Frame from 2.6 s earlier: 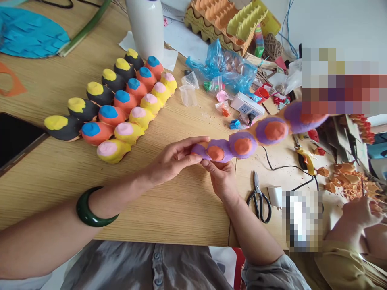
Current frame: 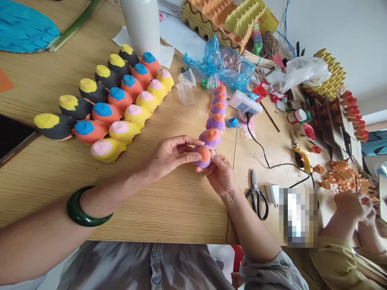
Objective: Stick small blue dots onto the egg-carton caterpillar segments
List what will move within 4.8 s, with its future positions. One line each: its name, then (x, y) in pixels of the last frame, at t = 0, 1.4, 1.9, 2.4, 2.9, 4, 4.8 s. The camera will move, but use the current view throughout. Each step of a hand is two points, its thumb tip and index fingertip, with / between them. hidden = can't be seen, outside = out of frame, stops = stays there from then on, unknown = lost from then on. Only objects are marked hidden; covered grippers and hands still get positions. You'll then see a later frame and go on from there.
purple and orange egg-carton caterpillar strip: (216, 117) (224, 119) (223, 119) (227, 122) (233, 120) (219, 114) (225, 112)
left hand: (205, 157)/(203, 147) (206, 157)/(208, 143) (208, 155)/(211, 142) (207, 158)/(210, 144) (204, 155)/(208, 143) (203, 160)/(213, 145) (206, 164)/(205, 142)

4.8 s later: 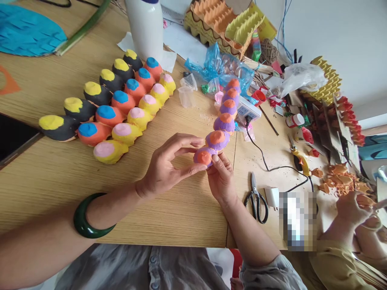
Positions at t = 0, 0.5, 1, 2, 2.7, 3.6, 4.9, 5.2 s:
purple and orange egg-carton caterpillar strip: (226, 116) (245, 118) (231, 118) (213, 118) (213, 129) (201, 137) (186, 146) (193, 155)
left hand: (206, 166)/(206, 145) (200, 154)/(199, 155) (199, 149)/(203, 145) (197, 148)/(196, 124) (205, 166)/(207, 126) (192, 146)/(187, 118) (179, 125)/(170, 95) (193, 134)/(186, 121)
right hand: (213, 154)/(210, 150) (208, 156)/(210, 150) (211, 152)/(209, 150) (198, 162)/(196, 158) (211, 152)/(205, 157) (204, 159)/(200, 159) (194, 166)/(191, 168) (203, 153)/(200, 171)

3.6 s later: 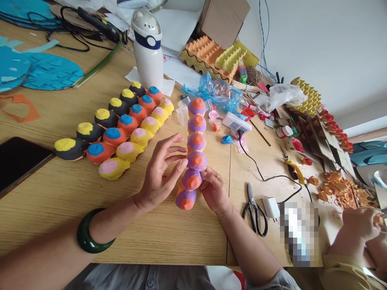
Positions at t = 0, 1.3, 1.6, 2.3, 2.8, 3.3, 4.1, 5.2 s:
purple and orange egg-carton caterpillar strip: (196, 151) (183, 160) (189, 169) (205, 189) (204, 191) (203, 192) (196, 198) (193, 195)
left hand: (188, 161)/(183, 136) (176, 142)/(168, 119) (189, 150)/(182, 138) (192, 162)/(188, 144) (192, 170)/(209, 159) (190, 168)/(207, 157) (199, 166)/(195, 147) (198, 162)/(198, 148)
right hand: (200, 171)/(196, 171) (190, 179)/(188, 181) (199, 166)/(196, 183) (206, 160)/(205, 167) (207, 160)/(204, 166) (207, 161)/(205, 166) (201, 168)/(200, 169) (199, 168)/(198, 169)

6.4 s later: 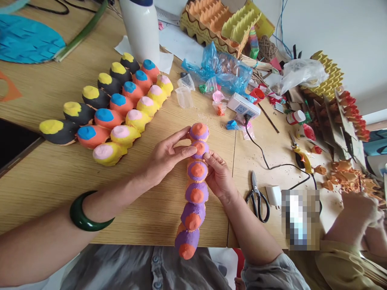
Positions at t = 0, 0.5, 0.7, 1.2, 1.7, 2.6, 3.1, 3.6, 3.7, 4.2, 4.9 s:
purple and orange egg-carton caterpillar strip: (197, 182) (196, 183) (193, 185) (201, 178) (198, 181) (191, 173) (196, 175) (195, 176) (195, 176) (196, 174) (196, 171)
left hand: (201, 147)/(200, 129) (196, 142)/(192, 127) (199, 147)/(195, 132) (200, 149)/(199, 132) (198, 145)/(203, 141) (197, 144)/(191, 127) (200, 154)/(209, 154) (200, 161)/(202, 162) (200, 160)/(199, 162) (201, 156)/(207, 156) (203, 150)/(207, 147)

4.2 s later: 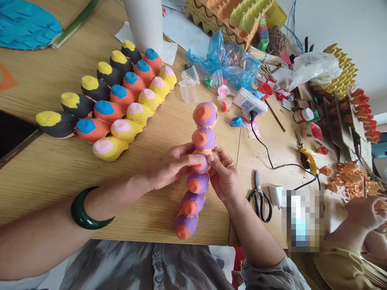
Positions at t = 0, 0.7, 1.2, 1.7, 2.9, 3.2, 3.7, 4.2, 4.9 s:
purple and orange egg-carton caterpillar strip: (199, 173) (200, 170) (202, 169) (204, 166) (203, 167) (203, 168) (203, 168) (212, 162) (208, 162)
left hand: (206, 155)/(211, 154) (208, 149)/(212, 145) (211, 160)/(213, 143) (210, 152)/(214, 140) (207, 162)/(212, 141) (209, 156)/(211, 143) (209, 159)/(208, 143) (210, 161)/(216, 164) (209, 160)/(208, 168)
right hand: (207, 154)/(209, 146) (209, 150)/(208, 146) (212, 148)/(211, 149) (212, 147)/(210, 147) (212, 148)/(212, 148) (211, 148)/(210, 147) (211, 148)/(208, 146) (223, 144)/(224, 140) (219, 144)/(219, 142)

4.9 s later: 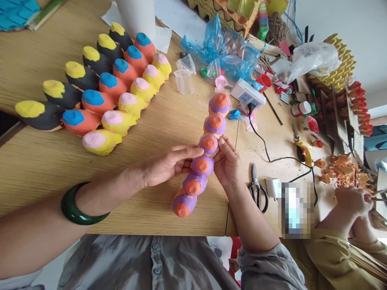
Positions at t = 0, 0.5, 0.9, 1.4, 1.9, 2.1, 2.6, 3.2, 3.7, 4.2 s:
purple and orange egg-carton caterpillar strip: (206, 155) (196, 134) (190, 124) (194, 124) (201, 119) (201, 119) (201, 119) (216, 115) (190, 77) (193, 81)
left hand: (206, 153)/(206, 161) (199, 138)/(202, 134) (197, 133)/(194, 121) (197, 139)/(197, 125) (201, 142)/(206, 140) (203, 148)/(211, 138) (205, 151)/(208, 138) (206, 150)/(209, 161) (202, 146)/(204, 146) (205, 153)/(206, 144)
right hand: (217, 136)/(217, 134) (212, 136)/(208, 140) (201, 145)/(198, 145) (194, 153)/(193, 159) (203, 146)/(199, 152) (207, 143)/(201, 148) (203, 145)/(200, 153) (221, 134)/(217, 140) (217, 140)/(205, 143) (208, 146)/(203, 148)

